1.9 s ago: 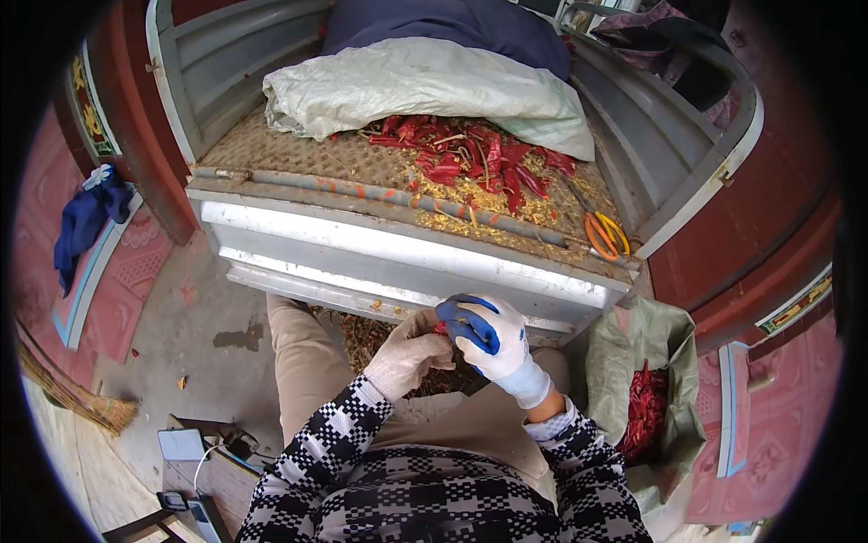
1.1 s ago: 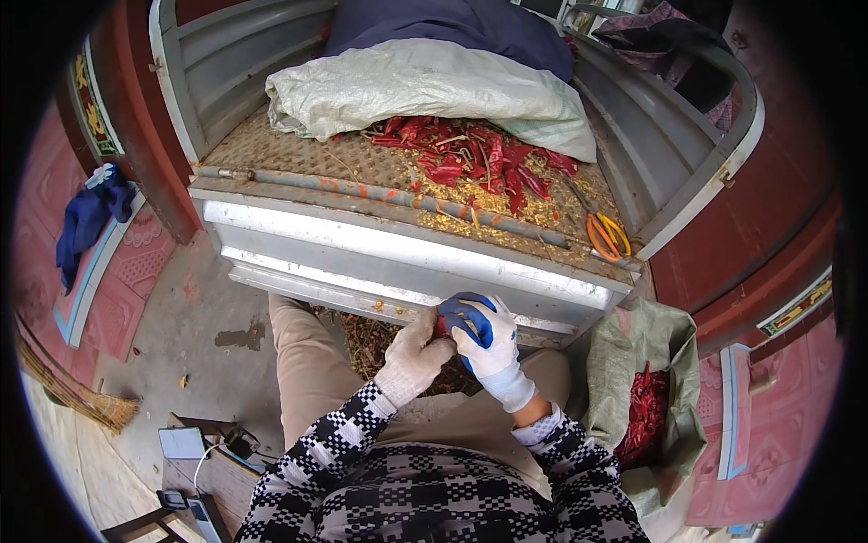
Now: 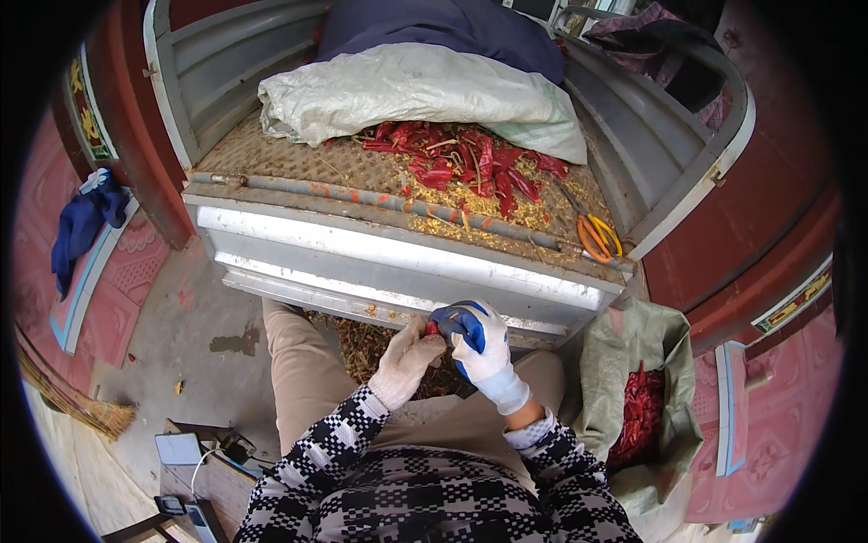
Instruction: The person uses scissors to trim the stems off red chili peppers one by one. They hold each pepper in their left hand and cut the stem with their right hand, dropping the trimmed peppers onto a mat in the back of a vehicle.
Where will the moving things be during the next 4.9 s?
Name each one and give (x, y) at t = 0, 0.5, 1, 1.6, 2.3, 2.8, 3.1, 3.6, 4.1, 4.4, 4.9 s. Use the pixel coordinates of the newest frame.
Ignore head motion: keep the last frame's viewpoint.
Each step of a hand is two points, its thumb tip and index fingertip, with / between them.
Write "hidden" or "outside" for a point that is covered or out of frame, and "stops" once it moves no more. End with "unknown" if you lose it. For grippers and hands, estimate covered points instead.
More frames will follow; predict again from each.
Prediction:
orange and yellow handled scissors: (591, 227) (591, 227) (591, 227) (591, 227) (594, 238) (603, 267) (510, 386) (485, 398) (489, 395) (476, 393) (466, 390)
bunch of dried red chili peppers: (433, 329) (432, 331) (430, 337) (426, 337) (423, 330) (414, 327) (413, 330) (413, 333) (416, 339) (410, 333) (406, 325)
left hand: (438, 345)/(442, 335) (439, 347)/(447, 333) (433, 352)/(436, 344) (428, 349)/(439, 344) (426, 341)/(434, 324) (414, 336)/(426, 320) (407, 341)/(420, 326) (402, 339)/(422, 326) (405, 343)/(426, 330) (399, 340)/(420, 330) (400, 337)/(414, 329)
right hand: (453, 336)/(447, 318) (450, 343)/(444, 322) (447, 350)/(447, 330) (509, 291)/(506, 272) (608, 257)/(613, 247) (604, 298)/(605, 288) (523, 415)/(504, 409) (529, 383)/(478, 441) (528, 370)/(480, 445) (517, 371)/(470, 438) (511, 373)/(459, 429)

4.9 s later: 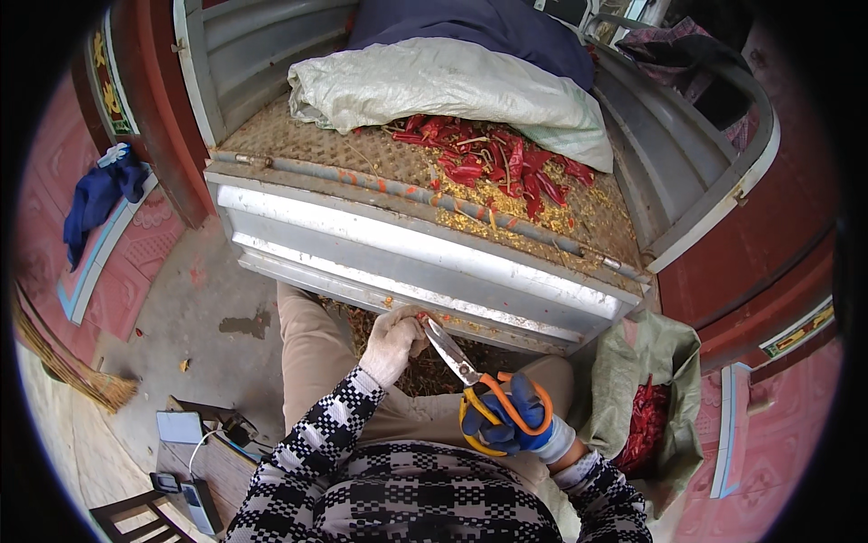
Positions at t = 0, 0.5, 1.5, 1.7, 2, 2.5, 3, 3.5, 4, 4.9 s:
orange and yellow handled scissors: (481, 388) (475, 374) (626, 242) stops
bunch of dried red chili peppers: (423, 319) (433, 326) (433, 316) (425, 318) (425, 321) (419, 316) (425, 316) (437, 312) (435, 324) (450, 340)
dried red chili pepper: hidden hidden hidden hidden hidden (575, 204) (517, 271) (452, 306) (441, 320) (466, 339)
left hand: (416, 330)/(430, 324) (430, 337)/(439, 335) (438, 331)/(443, 320) (440, 333)/(440, 325) (442, 334)/(436, 333) (432, 319)/(440, 318) (433, 315)/(453, 304) (451, 320)/(465, 303) (452, 334)/(458, 321) (458, 350)/(465, 332)
right hand: (526, 375)/(469, 427) (512, 375)/(452, 399) (615, 260)/(634, 259) (607, 240)/(621, 242) (527, 207)/(549, 201) (593, 208)/(595, 209) (531, 285)/(537, 278) (464, 352)/(468, 334) (456, 325)/(457, 303) (486, 301)/(470, 307)

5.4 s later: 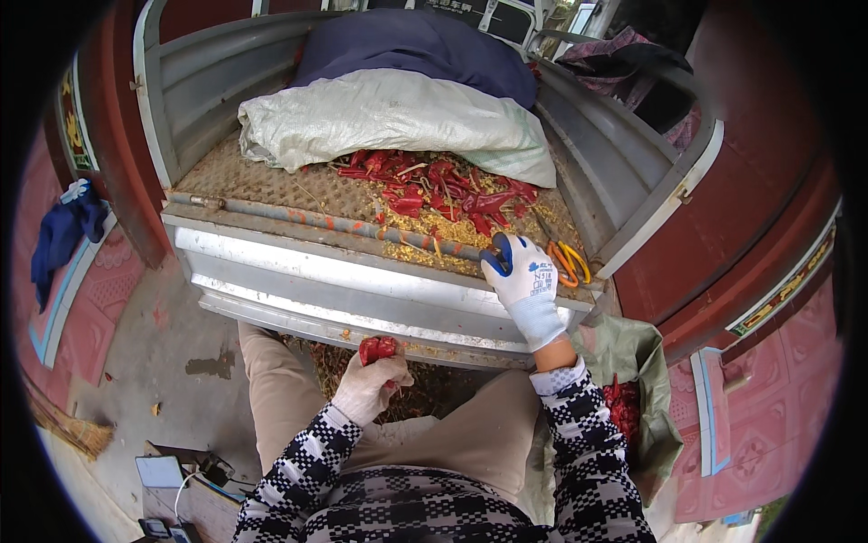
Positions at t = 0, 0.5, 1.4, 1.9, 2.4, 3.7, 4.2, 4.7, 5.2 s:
orange and yellow handled scissors: (562, 252) (562, 252) (562, 252) (562, 252) (563, 264) (447, 420) stops
left hand: (399, 365)/(398, 357) (406, 362)/(404, 367) (400, 362)/(397, 348) (404, 361)/(407, 347) (396, 355)/(397, 350) (378, 366)/(389, 352) (372, 369)/(384, 352) stops
right hand: (481, 264)/(498, 242) (533, 221)/(528, 219) (416, 393)/(411, 370) (573, 267)/(587, 252) (573, 287)/(587, 278) (479, 417)/(451, 467) (503, 414)/(453, 468) (518, 424)/(456, 464) (519, 424)/(455, 465)

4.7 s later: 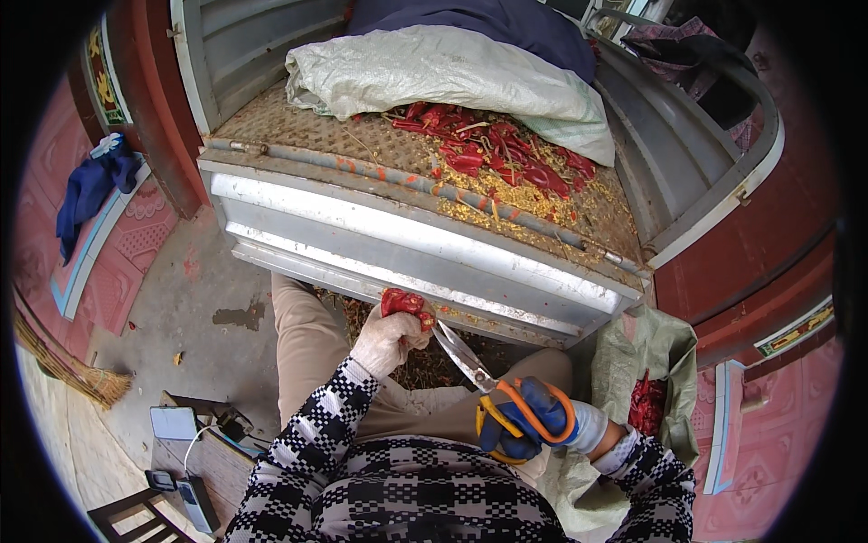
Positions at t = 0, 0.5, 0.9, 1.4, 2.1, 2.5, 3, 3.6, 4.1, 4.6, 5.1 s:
orange and yellow handled scissors: (498, 394) (498, 393) (496, 392) (497, 391) (497, 390) (489, 386) (462, 380) (538, 323) (496, 337) (497, 338) (508, 349)
bunch of dried red chili peppers: (404, 305) (405, 307) (404, 305) (402, 306) (406, 309) (400, 305) (400, 305) (423, 321) (408, 306) (407, 310) (417, 316)
left hand: (414, 334)/(416, 320) (414, 334)/(422, 321) (412, 335)/(419, 320) (410, 336)/(420, 319) (415, 336)/(426, 319) (413, 327)/(425, 311) (413, 309)/(418, 309) (428, 320)/(432, 320) (420, 319)/(419, 320) (423, 325)/(416, 336) (429, 327)/(426, 329)
right hand: (560, 408)/(488, 442) (563, 408)/(487, 444) (558, 400)/(490, 445) (545, 388)/(489, 444) (544, 383)/(491, 444) (520, 386)/(475, 433) (471, 391)/(436, 417) (523, 360)/(482, 359) (483, 375)/(512, 318) (490, 375)/(516, 319) (508, 365)/(519, 337)

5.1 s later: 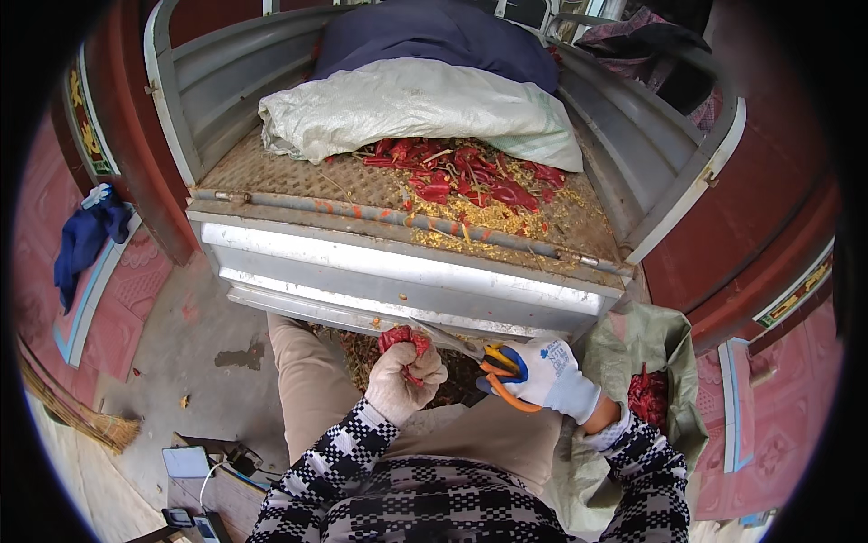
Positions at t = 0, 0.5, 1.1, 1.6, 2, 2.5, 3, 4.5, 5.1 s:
orange and yellow handled scissors: (488, 362) (591, 239) (584, 235) stops
bunch of dried red chili peppers: (403, 341) (414, 341) (403, 341) (389, 332) (374, 322) (385, 321) (392, 329) (400, 340) (397, 344)
slender dried red chili pepper: hidden hidden hidden hidden (508, 233) (447, 312) (431, 324) (421, 344) (419, 336)
plump dried red chili pepper: hidden hidden hidden hidden (475, 240) (433, 335) (446, 357) (481, 361) (464, 326)
left hand: (415, 350)/(413, 352) (438, 365)/(439, 343) (432, 363)/(428, 353) (417, 348)/(416, 340) (407, 337)/(405, 325) (421, 330)/(410, 330) (425, 342)/(418, 322) (425, 360)/(435, 357) (432, 352)/(434, 341)
right hand: (495, 377)/(504, 349) (591, 242)/(607, 247) (473, 209)/(470, 187) (521, 172)/(524, 155) (526, 209)/(517, 205) (453, 279)/(443, 258) (443, 327)/(433, 306) (471, 308)/(457, 308) (469, 293)/(448, 292)

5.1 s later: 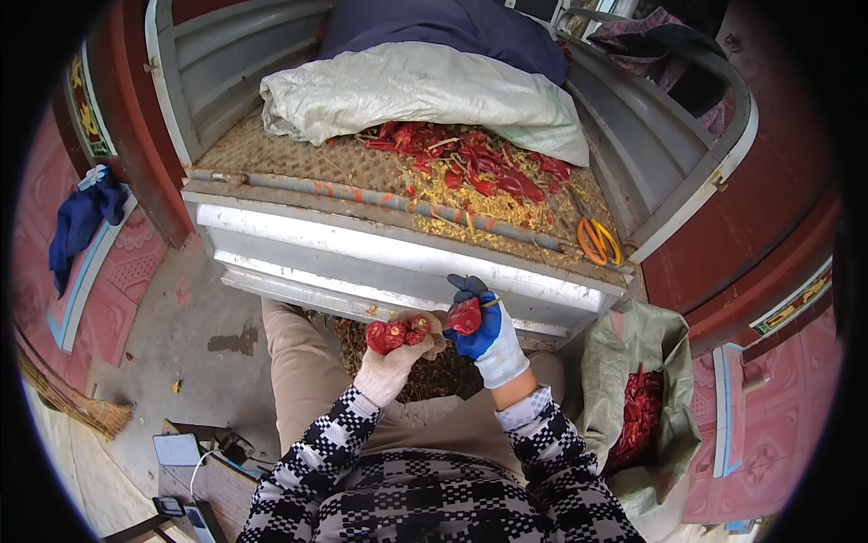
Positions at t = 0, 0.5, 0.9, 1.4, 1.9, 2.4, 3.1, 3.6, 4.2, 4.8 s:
orange and yellow handled scissors: (593, 231) (593, 231) (593, 231) (593, 231) (599, 249) (548, 357) (513, 370) (510, 368) (500, 367) (482, 378)
bunch of dried red chili peppers: (395, 334) (395, 339) (390, 327) (396, 315) (398, 319) (401, 330) (393, 331) (387, 328) (391, 334) (378, 324)
plump dried red chili pepper: (464, 318) (440, 338) (421, 347) (421, 349) (424, 355) (418, 370) (406, 372) (402, 368) (409, 366) (396, 360)
left hand: (431, 344)/(433, 332) (429, 338)/(428, 320) (410, 325)/(404, 310) (425, 322)/(429, 315) (431, 332)/(432, 316) (426, 350)/(431, 332) (409, 349)/(414, 331) (408, 348)/(407, 322) (406, 339)/(402, 316) (400, 338)/(409, 341)
right hand: (470, 284)/(448, 282) (417, 331)/(401, 320) (433, 332)/(426, 327) (582, 258)/(598, 238) (606, 268)/(620, 257) (536, 384)/(539, 369) (507, 405)/(540, 363) (505, 407)/(539, 364) (492, 402)/(526, 366) (471, 400)/(476, 396)

